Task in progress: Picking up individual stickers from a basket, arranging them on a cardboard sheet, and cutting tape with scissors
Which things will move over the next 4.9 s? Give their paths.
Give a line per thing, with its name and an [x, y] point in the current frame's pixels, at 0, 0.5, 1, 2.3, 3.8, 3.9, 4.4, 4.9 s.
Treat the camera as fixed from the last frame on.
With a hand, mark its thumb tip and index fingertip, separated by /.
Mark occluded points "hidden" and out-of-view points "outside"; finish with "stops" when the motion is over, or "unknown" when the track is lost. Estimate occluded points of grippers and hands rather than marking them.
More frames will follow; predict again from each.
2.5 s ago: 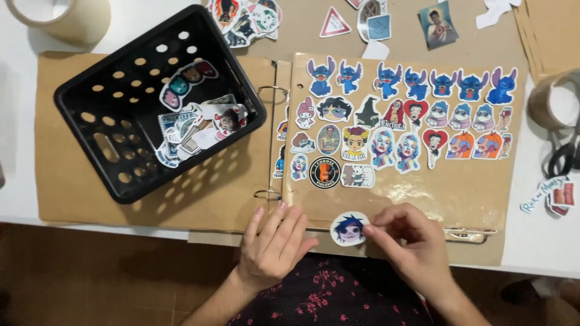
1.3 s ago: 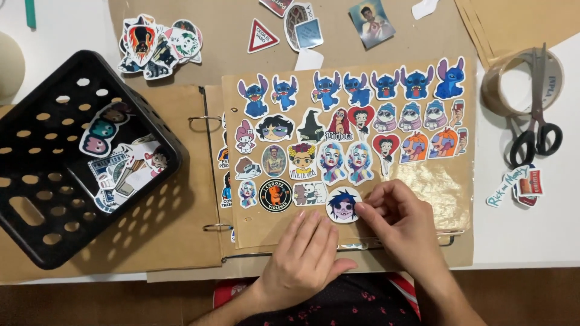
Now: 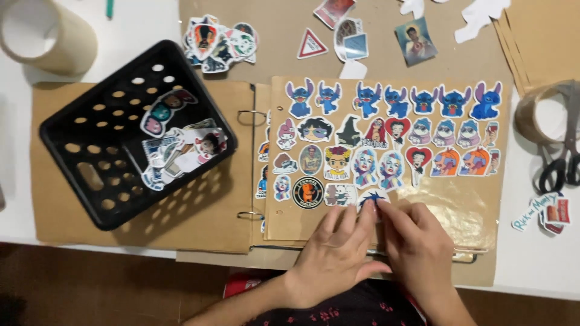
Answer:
dark red square sticker: [333, 10] [333, 10] [333, 10] [335, 79] [302, 101] [302, 101] [302, 98] hidden
red triangle sticker: [311, 44] [311, 44] [311, 44] [311, 44] [312, 115] [312, 113] [308, 110] hidden
gray oval and blue square sticker bunch: [352, 41] [352, 41] [352, 41] [352, 41] [346, 30] [347, 40] [326, 105] [313, 103]
left hand: [393, 272]/[372, 209] [389, 270]/[379, 209] [299, 264]/[277, 238] [322, 108]/[309, 59] [298, 102]/[310, 89] [297, 98]/[311, 87] [276, 83]/[315, 82] [294, 98]/[312, 89]
right hand: [384, 214]/[380, 202] [387, 225]/[378, 203] [384, 232]/[393, 203] [353, 89]/[355, 83] [338, 37]/[349, 6] [340, 35]/[348, 19] [332, 96]/[326, 80] [309, 76]/[323, 49]

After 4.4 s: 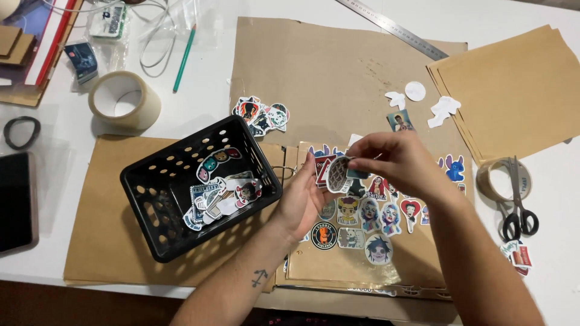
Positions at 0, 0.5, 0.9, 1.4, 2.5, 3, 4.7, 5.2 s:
gray oval and blue square sticker bunch: [343, 174] [330, 170] [321, 169] [326, 170] [318, 170] [327, 171] [339, 108] [339, 108]
blue square sticker with white back: [355, 139] [354, 140] [352, 141] [350, 164] [322, 178] [332, 178] hidden hidden
long four-face sticker: [217, 162] [217, 162] [217, 162] [217, 162] [217, 162] [217, 162] [224, 139] [296, 98]
left hand: [309, 155]/[336, 156] [319, 166]/[332, 161] [325, 169]/[327, 160] [315, 162]/[326, 160] [324, 170]/[327, 157] [329, 174]/[324, 170] outside [221, 214]/[203, 171]
right hand: [352, 169]/[347, 158] [334, 153]/[345, 136] [355, 142]/[362, 138] [364, 179]/[357, 180] [325, 147]/[330, 149] [339, 176]/[340, 166] [225, 127]/[223, 126] [309, 76]/[330, 50]

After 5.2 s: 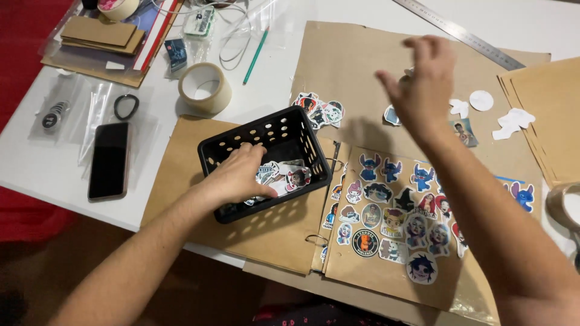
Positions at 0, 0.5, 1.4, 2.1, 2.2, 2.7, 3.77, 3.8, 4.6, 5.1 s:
long four-face sticker: [357, 98] [414, 73] stops
black perforated basket: [264, 164] [264, 164] [269, 167] [276, 167] [275, 167] [267, 169] stops
stack of assorted stickers: [279, 178] [282, 177] [238, 152] [231, 149] [231, 150] [222, 147] [452, 272] [451, 273] [418, 278] [414, 284]
small Betty Boop sticker: hidden hidden hidden hidden hidden hidden hidden hidden [464, 275] [483, 316]
small round dark sticker: hidden hidden hidden hidden hidden hidden hidden hidden [471, 277] [485, 302]
pink bandage sticker: hidden hidden hidden [274, 180] [276, 187] [263, 173] [460, 246] [458, 246] [412, 257] [415, 265]
left hand: [276, 196]/[264, 156] [273, 196]/[270, 174] [252, 156]/[250, 136] [243, 151]/[242, 128] [243, 150]/[241, 128] [235, 146]/[233, 124] [464, 259]/[434, 232] [464, 261]/[435, 233] [432, 278]/[425, 250] [432, 286]/[426, 260]
right hand: [374, 76]/[400, 51] [314, 158]/[312, 140] [292, 179]/[274, 161] [271, 180]/[284, 178] [277, 189]/[282, 185] [278, 182]/[264, 171] [469, 269]/[473, 249] [469, 268]/[472, 245] [455, 271]/[453, 253] [465, 284]/[448, 275]

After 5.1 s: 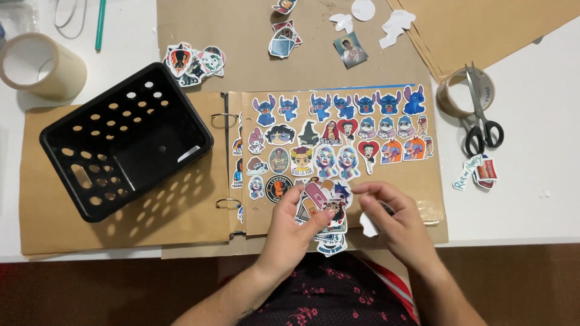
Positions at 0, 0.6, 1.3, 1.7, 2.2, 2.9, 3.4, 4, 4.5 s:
stack of assorted stickers: [322, 214] [334, 218] [334, 219] [324, 221] [321, 223] [294, 219] [264, 148] [273, 123] [273, 125]
cartoon girl sticker with hearts: [335, 212] [363, 213] [385, 183] stops
small Betty Boop sticker: [369, 224] [392, 230] [408, 189] [414, 206] [398, 183] stops
small round dark sticker: [384, 209] [407, 211] [438, 184] hidden hidden [392, 178] [305, 62] [293, 54] [293, 54]
pink bandage sticker: [316, 196] [340, 200] [338, 201] [329, 202] [326, 203] [300, 197] [275, 130] [288, 108] [307, 74]
Falopita sticker: hidden [344, 230] [341, 228] [331, 230] [327, 232] [302, 227] [272, 158] [281, 133] [280, 126]
orange bandage sticker: [310, 207] [321, 207] [319, 206] [310, 208] [306, 208] [278, 204] [247, 135] [259, 109] [258, 111]
left hand: [333, 211]/[327, 188] [342, 209]/[340, 191] [342, 211]/[336, 194] [333, 213]/[329, 190] [329, 214]/[324, 188] [301, 209]/[296, 183] [265, 139]/[266, 119] [285, 114]/[285, 99] [279, 113]/[280, 99]
right hand: [365, 198]/[352, 195] [376, 203]/[373, 213] [420, 169]/[405, 170] [423, 222]/[421, 217] [413, 204]/[399, 191] [399, 177]/[398, 157] [308, 60]/[310, 48] [294, 79]/[294, 66] [298, 60]/[298, 57]

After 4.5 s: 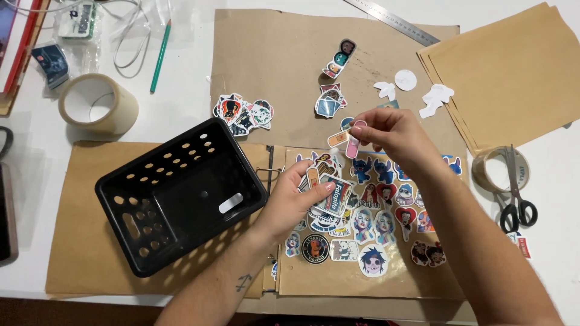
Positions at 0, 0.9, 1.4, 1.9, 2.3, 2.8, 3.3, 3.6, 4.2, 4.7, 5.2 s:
stack of assorted stickers: [327, 193] [345, 266] [342, 269] [342, 270] [337, 278] [331, 200] [333, 199] [334, 199] [323, 183] [324, 181] [327, 187]
pink bandage sticker: [355, 139] [353, 121] [353, 121] [353, 121] [353, 121] [353, 121] [353, 121] [353, 121] [353, 121] hidden hidden
coffee cup sticker: hidden [337, 157] [343, 162] [370, 181] [400, 203] [449, 285] [403, 262] stops
Falopita sticker: [333, 195] [346, 276] [343, 280] [343, 282] [344, 287] [344, 204] [344, 201] [341, 194] [355, 141] [344, 119] [350, 121]
brown striped sticker: hidden [366, 254] [363, 255] [364, 258] [364, 265] [336, 176] [339, 175] [338, 171] [327, 154] [327, 155] [356, 154]
orange bandage sticker: [313, 177] [346, 247] [345, 250] [345, 252] [346, 258] [327, 185] [326, 182] [326, 184] [315, 173] [315, 173] [319, 176]
left hand: [337, 184]/[334, 167] [354, 270]/[367, 247] [352, 275]/[366, 254] [350, 277]/[367, 257] [354, 281]/[351, 268] [340, 194]/[345, 176] [337, 186]/[343, 179] [330, 189]/[332, 173] [326, 180]/[328, 159] [326, 179]/[328, 157] [330, 181]/[333, 160]
right hand: [352, 130]/[351, 125] [338, 159]/[338, 136] [341, 154]/[343, 151] [345, 156]/[351, 155] [411, 221]/[413, 227] [458, 304]/[456, 300] [418, 283]/[415, 279] [384, 224]/[387, 210] [359, 144]/[356, 135] [337, 128]/[343, 124] [364, 149]/[363, 140]

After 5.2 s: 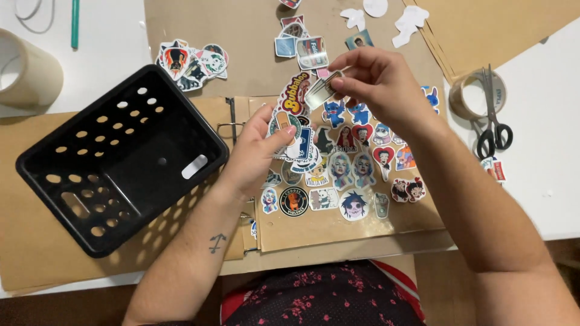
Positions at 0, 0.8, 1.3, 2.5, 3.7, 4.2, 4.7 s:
stack of assorted stickers: [295, 134] [290, 130] [284, 124] [281, 120] [287, 123] [285, 124] [281, 120]
brown striped sticker: [322, 91] [306, 55] hidden hidden hidden hidden hidden
Bubbaloo sticker: [295, 92] [291, 92] [302, 45] [301, 53] [301, 53] [301, 53] hidden
orange bandage sticker: [284, 122] [278, 118] [274, 114] [304, 56] [307, 56] [307, 56] hidden
round teal portrait sticker: [287, 128] [280, 124] [275, 116] [277, 115] [324, 226] stops
white oblong sticker: hidden hidden [286, 139] hidden [298, 122] [297, 116] [306, 59]
left hand: [296, 127]/[297, 103] [291, 123]/[292, 100] [286, 120]/[284, 95] [295, 128]/[286, 98] [302, 133]/[293, 105] [302, 132]/[292, 103] [294, 125]/[287, 102]
right hand: [331, 84]/[329, 74] [306, 58]/[314, 45] [307, 37]/[306, 29] [300, 46]/[302, 38] [329, 226]/[330, 205] [297, 121]/[304, 116] [313, 49]/[315, 51]

